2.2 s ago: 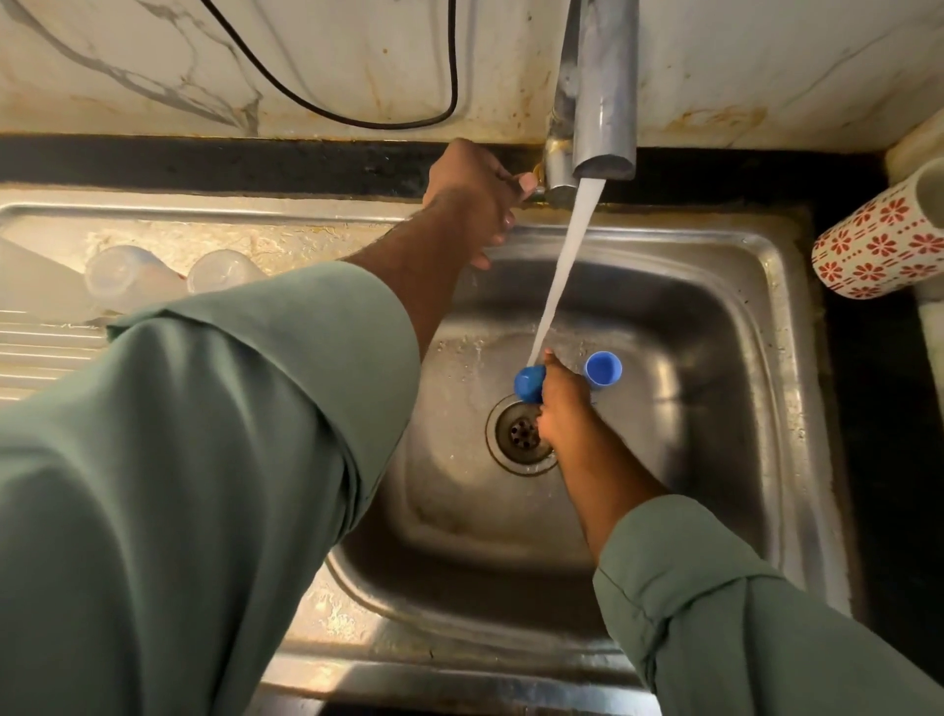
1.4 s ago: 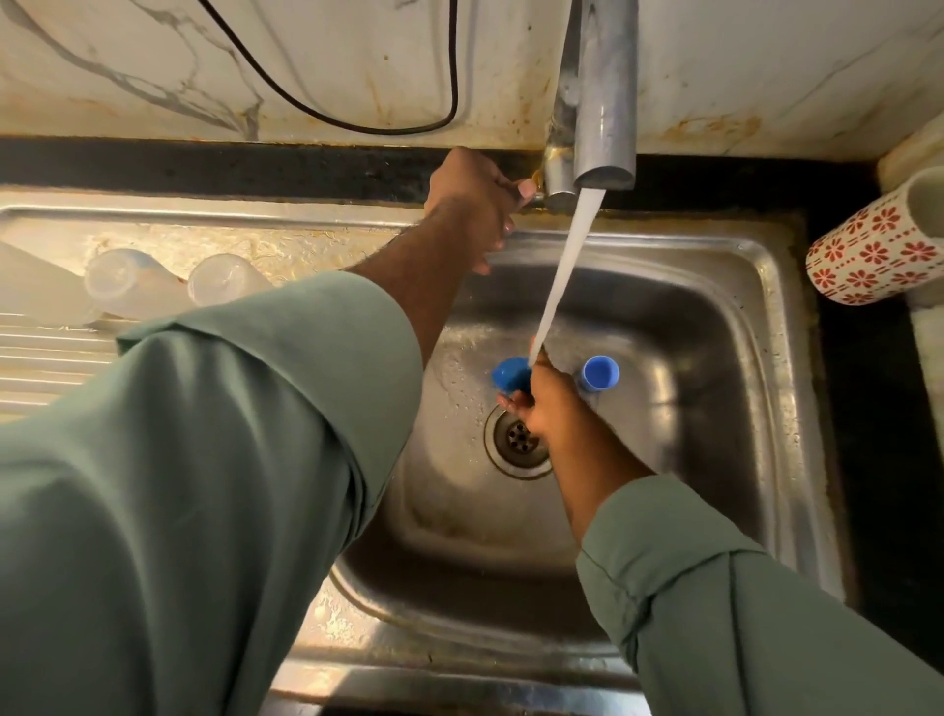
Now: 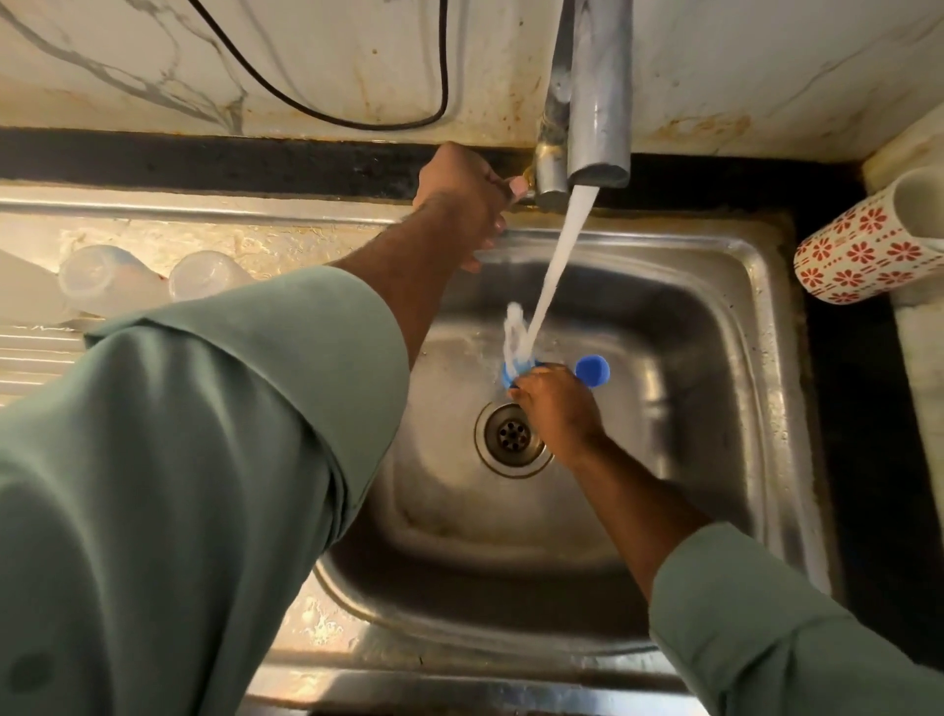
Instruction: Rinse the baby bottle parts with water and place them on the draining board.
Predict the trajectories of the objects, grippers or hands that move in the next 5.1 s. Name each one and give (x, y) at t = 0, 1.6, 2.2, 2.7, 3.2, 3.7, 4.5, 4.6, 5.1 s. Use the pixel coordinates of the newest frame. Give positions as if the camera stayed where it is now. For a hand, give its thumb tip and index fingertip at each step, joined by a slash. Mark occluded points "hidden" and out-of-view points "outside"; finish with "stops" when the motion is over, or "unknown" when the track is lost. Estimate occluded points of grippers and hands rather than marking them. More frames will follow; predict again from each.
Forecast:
dark blue bottle cap: (516, 373) (532, 359) (532, 392) (44, 371) (66, 375) (76, 370) stops
light blue bottle cap: hidden (609, 490) (609, 490) (609, 490) (609, 490) (609, 490) (606, 491) (605, 482) (545, 352)
metal tap handle: (522, 193) hidden hidden (472, 186) (472, 186) (472, 186) hidden hidden hidden
left hand: (511, 189)/(503, 193) (574, 165)/(545, 171) (293, 427)/(329, 395) (6, 475)/(26, 442) (17, 477)/(26, 441) (21, 469)/(45, 451) (523, 516)/(510, 480) (524, 490)/(516, 465) (562, 135)/(539, 139)
right hand: (510, 386)/(517, 385) (502, 358)/(536, 348) (498, 412)/(530, 377) (20, 406)/outside (60, 396)/(11, 340) (76, 434)/(38, 365) (619, 506)/(602, 468) (610, 495)/(597, 460) (525, 373)/(540, 326)

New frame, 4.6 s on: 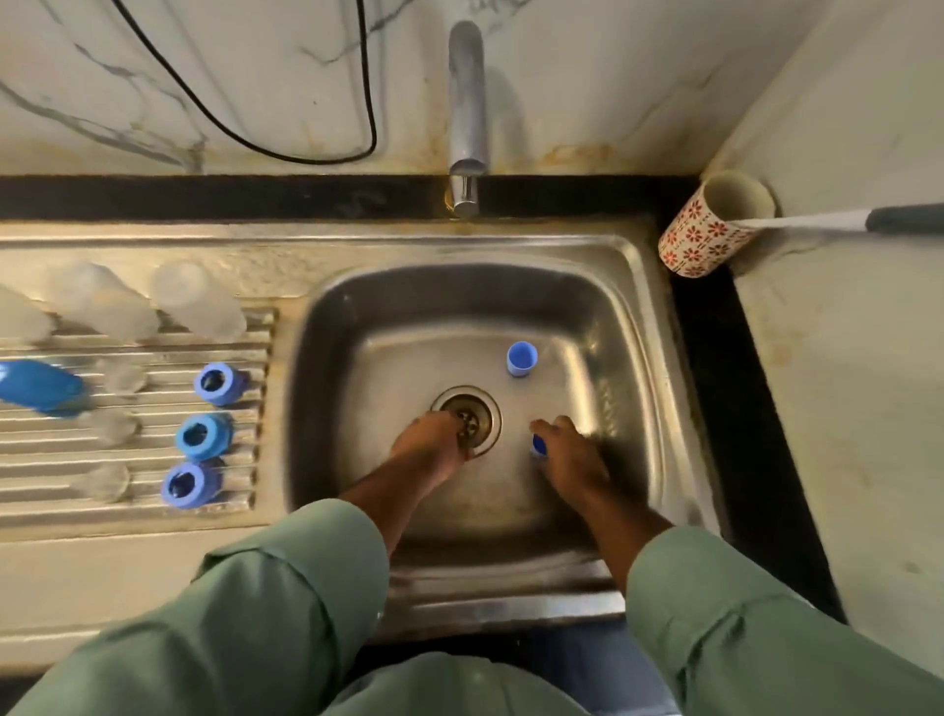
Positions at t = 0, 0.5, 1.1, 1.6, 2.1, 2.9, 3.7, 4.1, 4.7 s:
light blue bottle cap: (540, 443) (475, 331) (461, 324) (459, 362) (468, 339) (452, 324) (448, 342) (459, 350) (458, 347)
left hand: (469, 451)/(462, 435) (463, 156)/(450, 163) (442, 192)/(440, 199) (433, 190)/(436, 199) (439, 194)/(431, 200) (430, 193)/(429, 197) (436, 201)/(432, 195) stops
right hand: (544, 452)/(532, 426) (460, 350)/(468, 310) (442, 335)/(461, 306) (450, 361)/(456, 345) (473, 316)/(457, 326) (439, 315)/(437, 323) (429, 335)/(434, 334) (437, 357)/(436, 348) (440, 340)/(457, 336)

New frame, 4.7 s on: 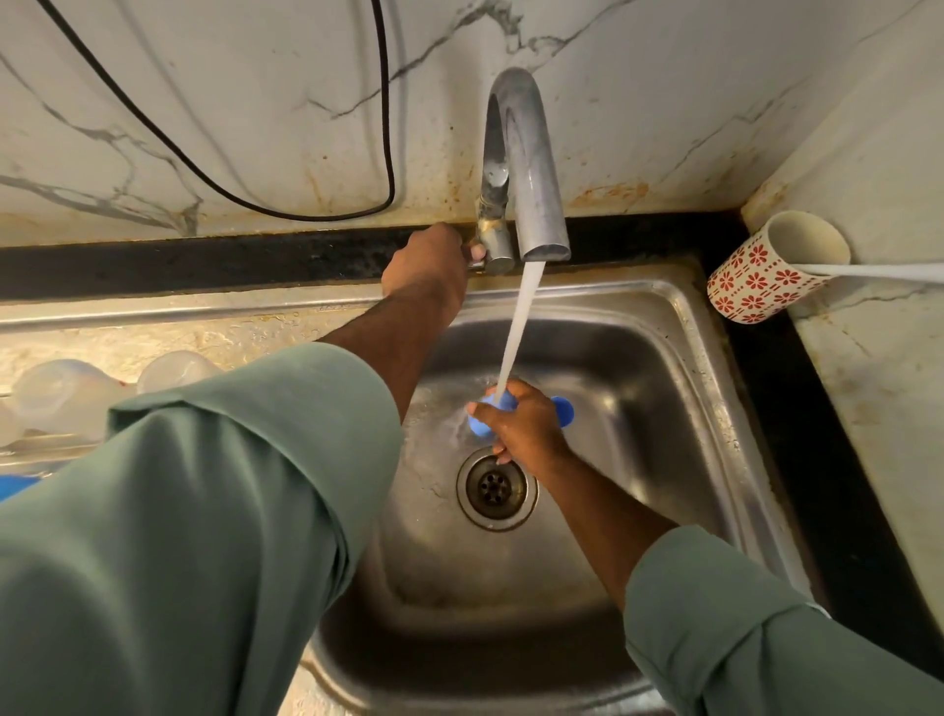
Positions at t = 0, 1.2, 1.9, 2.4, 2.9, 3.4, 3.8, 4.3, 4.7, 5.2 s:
light blue bottle cap: (491, 413) (480, 429) (501, 411) (500, 408) (510, 416) (536, 466) (540, 463) (245, 497) outside outside
metal tap handle: (475, 261) (475, 261) (474, 262) (474, 262) (474, 261) (486, 246) hidden hidden hidden hidden
left hand: (463, 259)/(460, 254) (463, 258)/(462, 256) (461, 256)/(461, 257) (459, 257)/(458, 257) (459, 260)/(462, 263) (480, 241)/(479, 253) (481, 292)/(487, 288) (81, 682)/(90, 652) outside outside
right hand: (471, 407)/(489, 400) (469, 439)/(473, 415) (513, 402)/(478, 415) (484, 423)/(500, 392) (492, 430)/(517, 399) (523, 480)/(536, 442) (544, 463)/(538, 435) (236, 543)/(208, 461) outside outside

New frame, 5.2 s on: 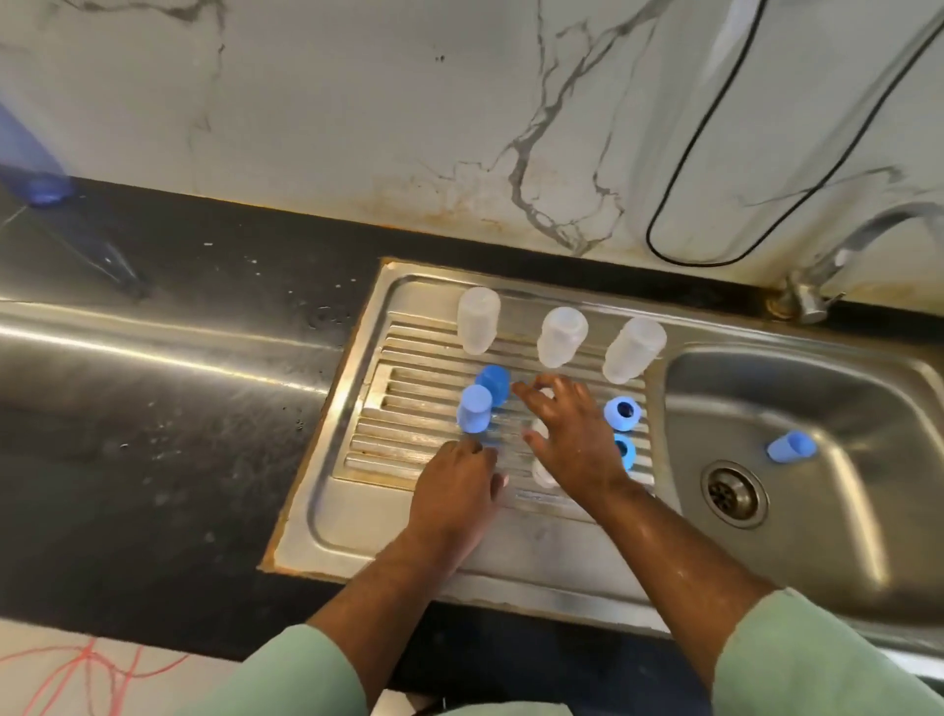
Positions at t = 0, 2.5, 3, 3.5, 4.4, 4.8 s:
light blue bottle cap: (791, 447) (725, 439) (747, 434) (770, 428) (746, 427) (797, 406)
metal tap handle: hidden hidden hidden (790, 316) (798, 311) (818, 308)
right hand: (533, 443)/(520, 391) (737, 436)/(722, 417) unknown

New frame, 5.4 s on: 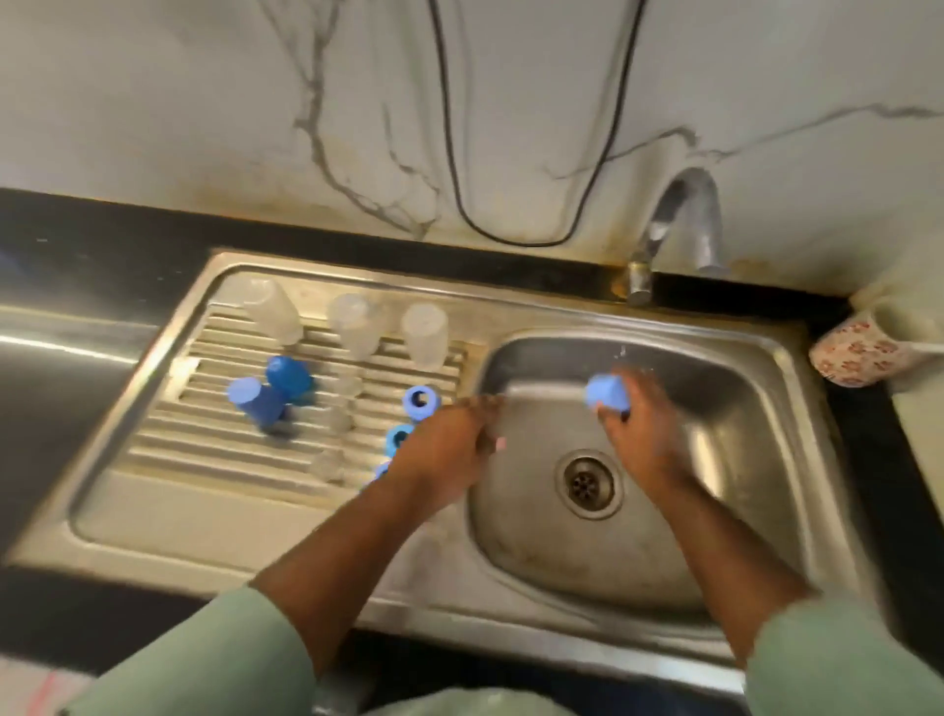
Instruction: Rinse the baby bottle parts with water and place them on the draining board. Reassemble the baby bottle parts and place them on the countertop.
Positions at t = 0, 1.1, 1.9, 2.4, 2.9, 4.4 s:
light blue bottle cap: (606, 393) (216, 436) stops
light blue screw ring: (383, 471) (383, 471) (374, 486) (325, 482) (220, 456) (155, 418)
clear bottle nipple: (327, 465) (327, 465) (321, 475) (316, 483) (233, 444) (199, 418)
left hand: (496, 435)/(497, 390) (195, 504)/(211, 462) (280, 438)/(275, 435) (293, 501)/(268, 490) (185, 468)/(194, 427) (104, 429)/(161, 444)
right hand: (599, 422)/(608, 396) (215, 473)/(217, 436) (354, 505)/(360, 465) (305, 517)/(292, 465) (188, 486)/(188, 424) (96, 451)/(133, 393)

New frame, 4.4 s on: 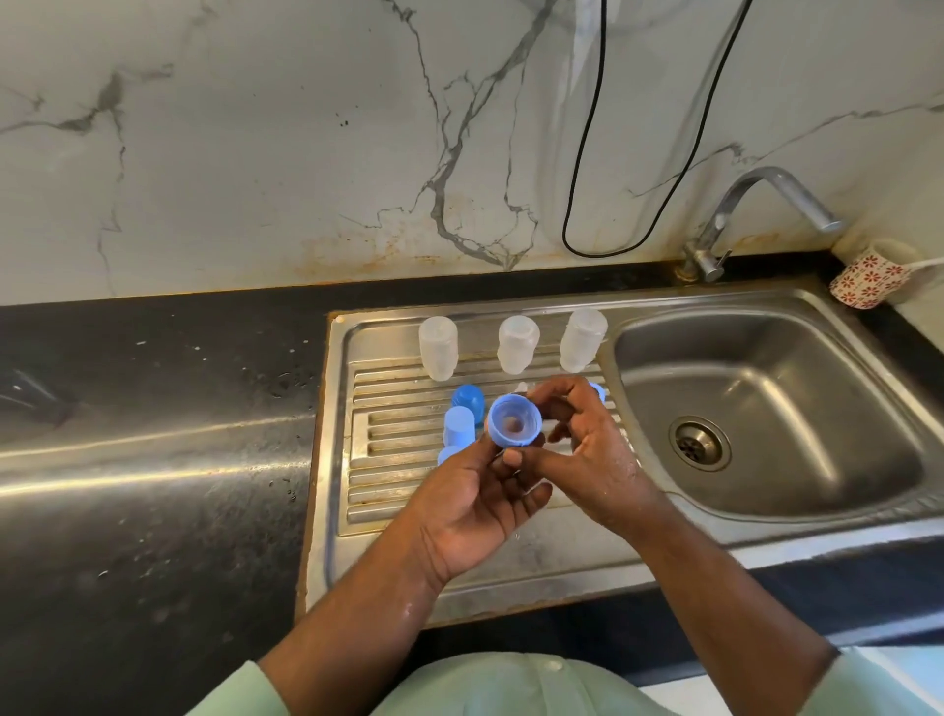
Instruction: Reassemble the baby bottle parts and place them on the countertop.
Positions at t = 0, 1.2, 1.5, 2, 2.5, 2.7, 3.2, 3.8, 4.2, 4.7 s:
light blue screw ring: (513, 421) (519, 415) (511, 419) (486, 452) (492, 442) (485, 435) (580, 393) (676, 354) (700, 309) (634, 327)
clear bottle nipple: (512, 424) (516, 418) (508, 422) (484, 454) (490, 445) (482, 438) (566, 394) (671, 359) (714, 309) (655, 325)
translucent baby bottle: (581, 340) (581, 340) (581, 340) (581, 340) (581, 340) (581, 340) (581, 340) (590, 328) (589, 321) (534, 363)
left hand: (519, 426)/(540, 436) (510, 409)/(530, 412) (515, 408)/(535, 415) (485, 437)/(500, 447) (482, 418)/(492, 420) (476, 409)/(490, 404) (552, 376)/(551, 378) (611, 343)/(604, 289) (613, 322)/(584, 293) (526, 347)/(504, 341)
right hand: (503, 451)/(525, 392) (507, 399)/(506, 394) (497, 403)/(496, 395) (467, 447)/(491, 428) (475, 444)/(491, 418) (470, 434)/(488, 414) (559, 394)/(567, 374) (644, 363)/(638, 339) (678, 326)/(693, 274) (619, 356)/(617, 311)

